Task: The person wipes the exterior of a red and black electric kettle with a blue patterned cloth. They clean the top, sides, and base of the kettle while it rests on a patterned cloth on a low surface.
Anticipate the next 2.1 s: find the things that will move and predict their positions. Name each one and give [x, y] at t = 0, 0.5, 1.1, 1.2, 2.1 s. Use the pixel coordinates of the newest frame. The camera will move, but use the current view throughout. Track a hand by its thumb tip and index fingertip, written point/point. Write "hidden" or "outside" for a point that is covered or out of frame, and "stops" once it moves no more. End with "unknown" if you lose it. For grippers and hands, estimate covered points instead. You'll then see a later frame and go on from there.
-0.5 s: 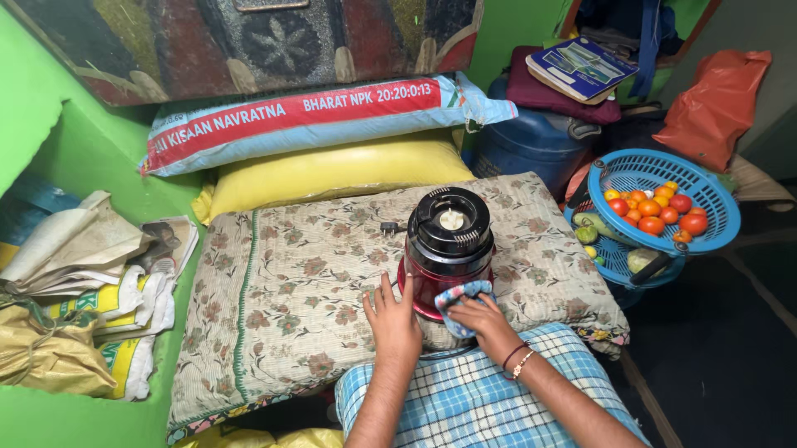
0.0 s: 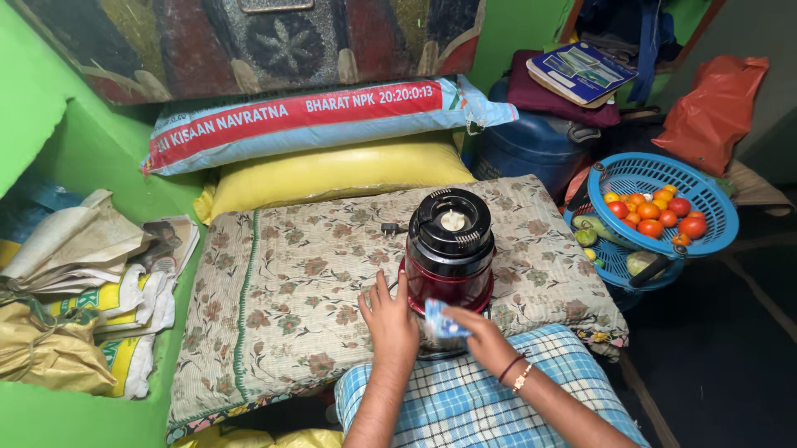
blue patterned cloth: [443, 320] [437, 240] [422, 243] [423, 243] [417, 262]
left hand: [403, 313]/[400, 271] [403, 311]/[392, 277] [417, 335]/[399, 320] [419, 338]/[400, 323] [415, 326]/[396, 305]
right hand: [474, 335]/[443, 311] [442, 264]/[422, 245] [409, 278]/[400, 265] [408, 278]/[402, 265] [409, 293]/[407, 286]

